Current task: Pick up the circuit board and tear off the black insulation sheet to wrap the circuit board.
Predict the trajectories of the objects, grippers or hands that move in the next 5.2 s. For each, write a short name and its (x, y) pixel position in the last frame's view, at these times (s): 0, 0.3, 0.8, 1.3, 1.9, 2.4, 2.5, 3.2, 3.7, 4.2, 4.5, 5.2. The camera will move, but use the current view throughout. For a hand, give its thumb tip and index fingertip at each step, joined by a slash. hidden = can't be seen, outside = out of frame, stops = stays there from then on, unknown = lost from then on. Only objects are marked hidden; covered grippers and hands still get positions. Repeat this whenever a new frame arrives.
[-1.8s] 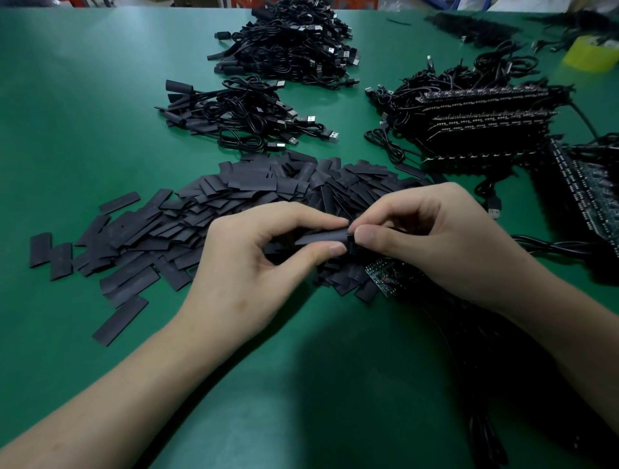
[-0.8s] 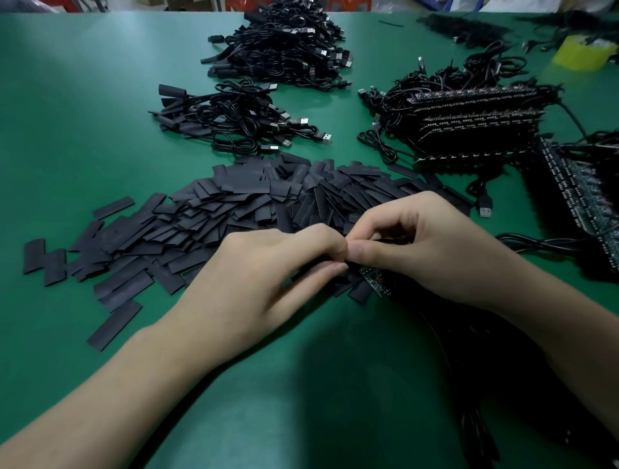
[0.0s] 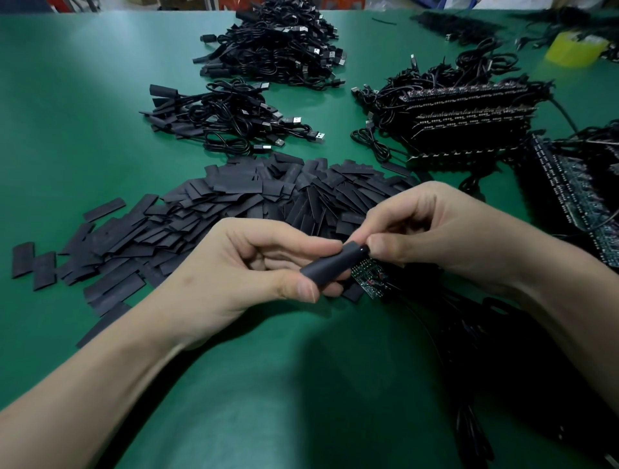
green circuit board panel with cables: (372, 278) (372, 278) (372, 278) (372, 278) (372, 278) (372, 278) (372, 278) (381, 270) (386, 268) (392, 239) (386, 235) (386, 248)
small circuit board with USB cable: (366, 249) (365, 255) (353, 230) (342, 224) (286, 76) (186, 83) stops
black insulation sleeve: (334, 265) (334, 272) (324, 226) (304, 221) (249, 79) (155, 89) (160, 90) stops
left hand: (324, 295)/(342, 243) (326, 308)/(346, 251) (302, 229)/(302, 221) (301, 229)/(301, 204) (306, 233)/(302, 203) (310, 234)/(305, 210) (309, 232)/(304, 209) (341, 259)/(346, 247) (384, 290)/(369, 253) (364, 257)/(363, 247) (364, 248)/(354, 242) (357, 250)/(354, 252)
right hand: (362, 248)/(353, 255) (368, 256)/(356, 263) (355, 234)/(349, 241) (351, 229)/(346, 216) (297, 68)/(295, 66) (198, 77)/(182, 70) (192, 74)/(178, 64) (380, 284)/(375, 260) (378, 284)/(372, 246) (372, 250)/(381, 231) (353, 239)/(359, 240) (366, 257)/(373, 256)

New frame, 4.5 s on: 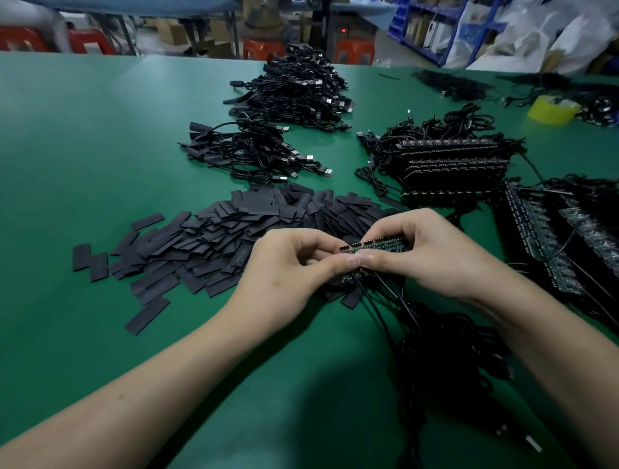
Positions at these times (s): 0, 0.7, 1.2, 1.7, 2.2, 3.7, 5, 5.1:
green circuit board panel with cables: (375, 252) (374, 261) (397, 256) (369, 280) stops
small circuit board with USB cable: hidden hidden (344, 260) (433, 121) (316, 246) (329, 246) (318, 270) (319, 271)
black insulation sleeve: hidden hidden hidden hidden hidden (299, 254) (303, 271) (305, 272)
left hand: (358, 262)/(351, 258) (352, 263)/(350, 264) (349, 265)/(348, 262) (273, 220)/(270, 217) (272, 210)/(274, 199) (317, 264)/(310, 240) (308, 274)/(309, 260) (304, 277)/(310, 257)
right hand: (350, 255)/(355, 256) (359, 269)/(364, 268) (376, 261)/(375, 254) (430, 146)/(421, 186) (320, 243)/(355, 263) (324, 258)/(326, 266) (323, 267)/(333, 286) (326, 265)/(335, 285)

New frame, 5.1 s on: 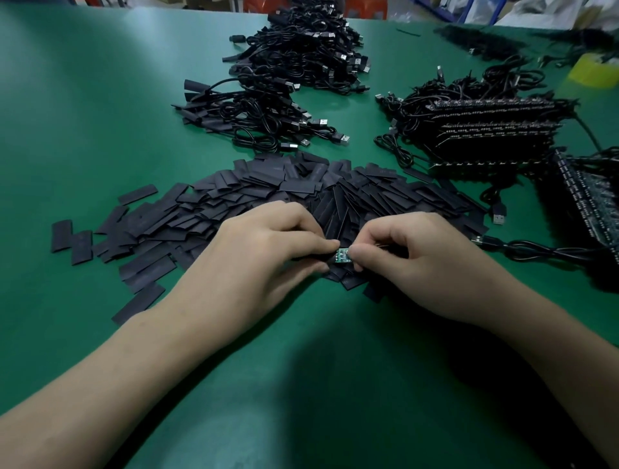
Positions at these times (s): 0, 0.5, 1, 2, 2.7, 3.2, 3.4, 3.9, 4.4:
small circuit board with USB cable: (342, 255) (349, 250) (349, 237) (352, 230) (353, 238) (358, 227) (356, 227) (346, 230) (332, 216)
black insulation sleeve: (324, 256) (335, 250) (323, 236) (322, 232) (328, 243) (331, 220) (331, 217) (327, 210) (301, 196)
left hand: (323, 262)/(331, 239) (334, 257)/(337, 231) (327, 242)/(328, 221) (333, 236)/(338, 211) (337, 245)/(340, 223) (327, 227)/(316, 199) (325, 226)/(309, 200) (336, 234)/(317, 186) (319, 214)/(291, 177)
right hand: (350, 248)/(361, 271) (351, 245)/(355, 270) (363, 234)/(363, 233) (361, 230)/(364, 220) (360, 238)/(359, 234) (363, 229)/(365, 229) (362, 229)/(364, 231) (352, 233)/(355, 233) (357, 234)/(358, 224)

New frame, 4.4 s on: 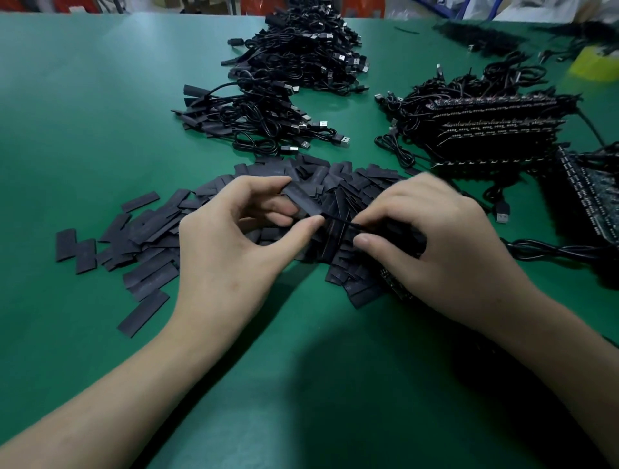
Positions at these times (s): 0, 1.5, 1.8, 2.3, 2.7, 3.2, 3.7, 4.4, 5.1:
green circuit board panel with cables: (394, 282) (394, 282) (411, 273) (414, 279) (401, 241) (408, 235) (425, 231) (399, 265) (425, 248)
small circuit board with USB cable: hidden hidden hidden hidden hidden hidden (391, 219) (364, 263) (347, 239)
left hand: (320, 217)/(291, 181) (331, 233)/(321, 218) (322, 229)/(321, 218) (349, 252)/(352, 244) (375, 264)/(363, 275) (374, 252)/(373, 252) (377, 262)/(389, 232) (365, 264)/(369, 272) (347, 244)/(350, 251)
right hand: (359, 236)/(360, 226) (329, 205)/(327, 193) (403, 289)/(385, 263) (398, 260)/(403, 241) (377, 223)/(393, 193) (381, 220)/(386, 226) (412, 210)/(388, 215) (385, 260)/(373, 259) (404, 257)/(394, 242)

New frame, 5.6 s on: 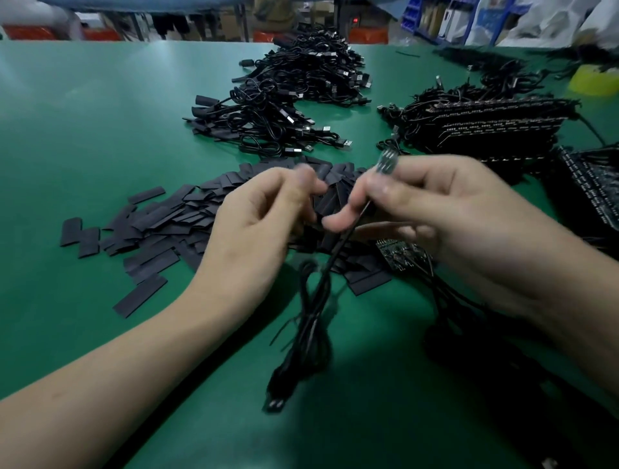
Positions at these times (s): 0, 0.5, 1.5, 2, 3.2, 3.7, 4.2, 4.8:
small circuit board with USB cable: (385, 166) (378, 177) (358, 198) (349, 214) (348, 229) (347, 219) (352, 221) (345, 223)
black insulation sleeve: hidden hidden (322, 216) (319, 219) (323, 229) (320, 221) (321, 217) (316, 219)
left hand: (317, 177)/(325, 196) (333, 231)/(311, 246) (325, 225)/(315, 209) (320, 230)/(313, 215) (331, 239)/(328, 215) (326, 228)/(328, 208) (334, 223)/(334, 210) (335, 226)/(341, 212)
right hand: (366, 182)/(350, 209) (375, 192)/(385, 225) (367, 198)/(347, 207) (359, 210)/(360, 216) (357, 222)/(356, 228) (358, 222)/(362, 212) (366, 217)/(362, 211) (364, 217)/(358, 214)

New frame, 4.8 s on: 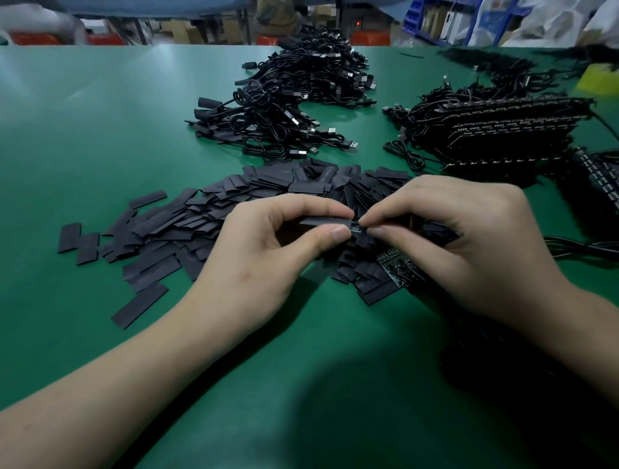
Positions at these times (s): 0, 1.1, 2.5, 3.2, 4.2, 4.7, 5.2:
green circuit board panel with cables: (399, 267) (399, 267) (399, 267) (399, 267) (401, 260) (388, 229) (388, 232)
small circuit board with USB cable: (356, 228) (362, 224) (332, 201) (223, 89) hidden hidden hidden
black insulation sleeve: (325, 223) (333, 226) (302, 179) (198, 90) hidden hidden hidden
left hand: (345, 231)/(351, 216) (353, 236)/(356, 203) (315, 200)/(291, 160) (332, 211)/(310, 163) (342, 228)/(348, 221) (375, 245)/(367, 249) (375, 247)/(370, 253)
right hand: (376, 222)/(369, 219) (368, 228)/(368, 220) (373, 240)/(381, 237) (250, 67)/(252, 60) (394, 255)/(397, 241) (380, 234)/(372, 232) (391, 244)/(381, 239)

